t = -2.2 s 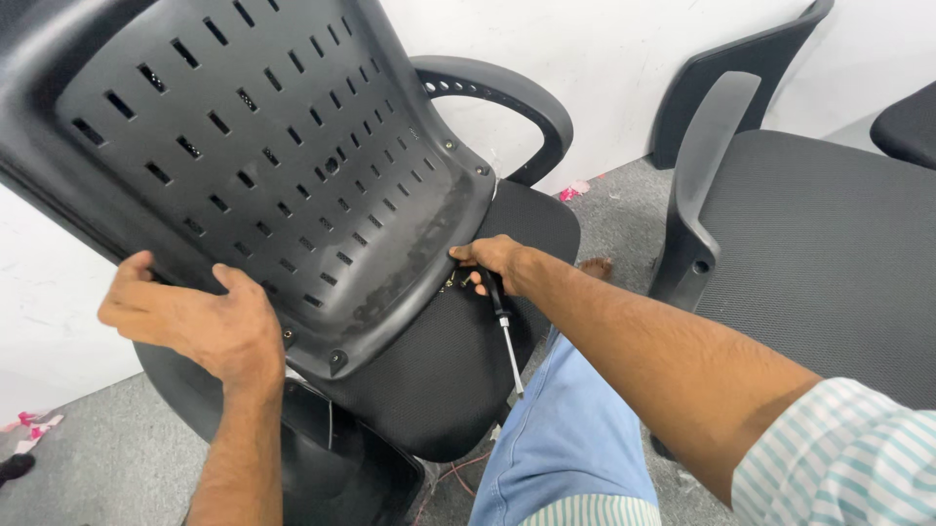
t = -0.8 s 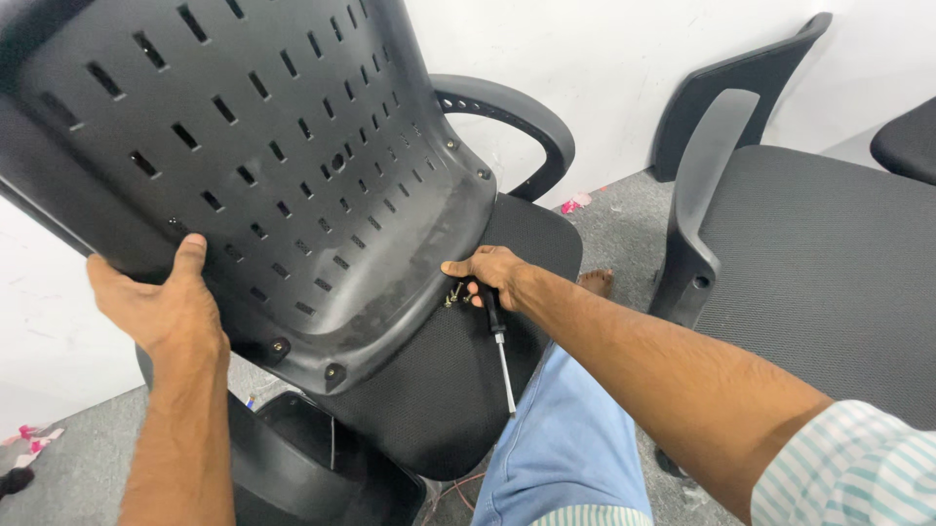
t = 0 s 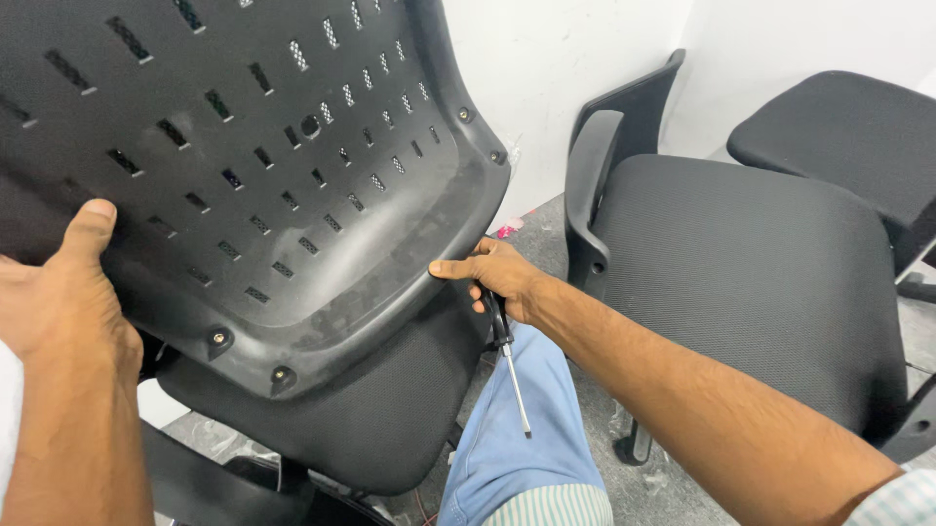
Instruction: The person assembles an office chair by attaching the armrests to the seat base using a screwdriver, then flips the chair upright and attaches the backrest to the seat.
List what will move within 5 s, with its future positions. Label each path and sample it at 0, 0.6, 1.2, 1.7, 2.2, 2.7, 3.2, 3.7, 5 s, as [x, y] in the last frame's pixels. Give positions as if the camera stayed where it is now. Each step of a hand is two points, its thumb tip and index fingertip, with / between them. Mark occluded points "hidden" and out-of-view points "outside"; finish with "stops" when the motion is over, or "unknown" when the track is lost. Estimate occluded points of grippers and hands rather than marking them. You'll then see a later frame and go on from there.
black perforated chair backrest: [227, 95] [485, 34] [738, 46] [813, 58] [873, 63] [875, 115] [824, 174] [806, 188] [822, 208]
black-handled screwdriver: [506, 348] [624, 359] [734, 405] [769, 430] [764, 431] [762, 458] [734, 490] [795, 525] outside
left hand: [113, 219]/[7, 198] [340, 83]/[253, 7] [581, 55]/[551, 9] [646, 95]/[616, 63] [710, 70]/[685, 36] [696, 118]/[684, 81] [663, 173]/[658, 141] [650, 192]/[644, 162] [653, 207]/[646, 169]
right hand: [433, 268]/[454, 264] [583, 245]/[599, 255] [727, 284]/[735, 298] [772, 312]/[785, 328] [784, 314]/[794, 338] [785, 347]/[807, 371] [755, 382]/[776, 406] [780, 380]/[769, 420] [757, 401]/[778, 440]

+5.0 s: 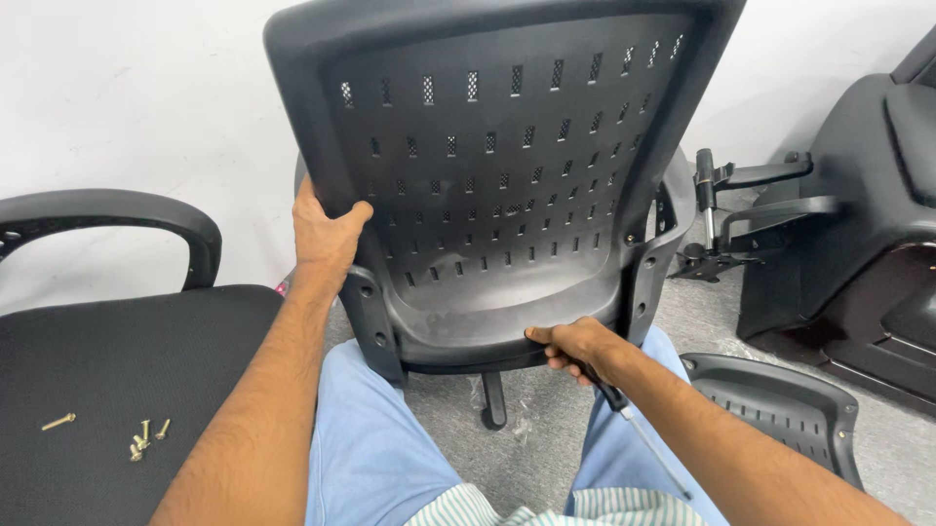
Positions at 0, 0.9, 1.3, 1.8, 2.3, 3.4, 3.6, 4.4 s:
black-handled screwdriver: [626, 411] [633, 293] [719, 254] [714, 259] [714, 254] [707, 256] [705, 255] [700, 261]
left hand: [366, 205]/[348, 171] [359, 214]/[342, 178] [358, 214]/[341, 180] [347, 225]/[307, 197] [359, 294]/[361, 294] [406, 317]/[334, 312] [408, 326]/[350, 365] [435, 341]/[422, 364]
right hand: [529, 332]/[551, 356] [610, 191]/[663, 173] [625, 176]/[643, 184] [611, 199]/[641, 187] [617, 196]/[644, 181] [613, 196]/[638, 175] [612, 196]/[635, 177] [616, 205]/[633, 191]

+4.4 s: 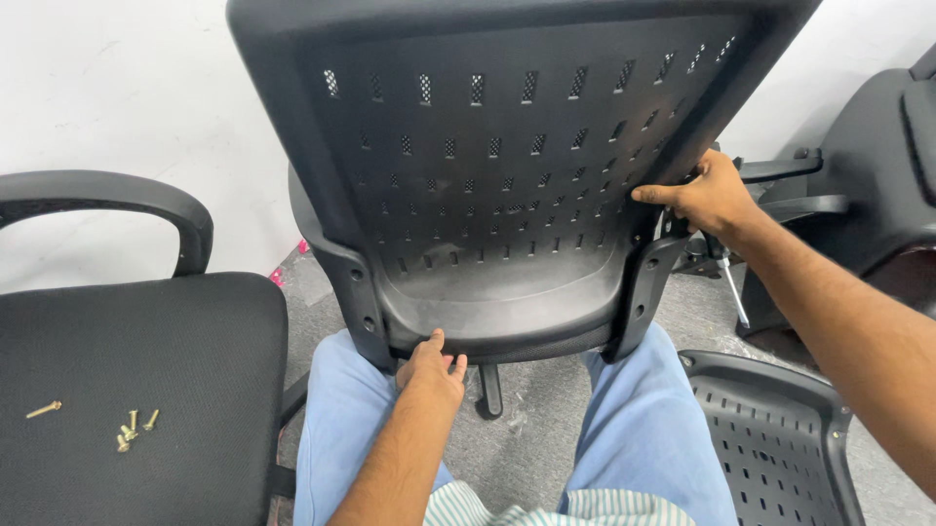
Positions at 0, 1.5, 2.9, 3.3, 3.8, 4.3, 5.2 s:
black perforated chair backrest: [505, 155] [513, 138] [512, 148] [515, 150] [503, 153] [506, 149] [526, 76]
black-handled screwdriver: [724, 263] [721, 264] [714, 277] [705, 286] [688, 365] [692, 368] [756, 353]
office chair with mesh seat and armrests: [497, 355] [497, 355] [493, 349] [493, 349] [492, 348] [493, 350] [519, 361]
left hand: [440, 332]/[425, 354] [428, 310]/[420, 330] [365, 269]/[351, 265] [365, 268]/[348, 264] [363, 270]/[347, 262] [364, 270]/[337, 274] [358, 245]/[352, 274]
right hand: [639, 199]/[657, 186] [644, 203]/[654, 196] [645, 195]/[657, 185] [637, 200]/[654, 188] [627, 274]/[637, 269] [633, 271]/[638, 288] [679, 236]/[691, 270]

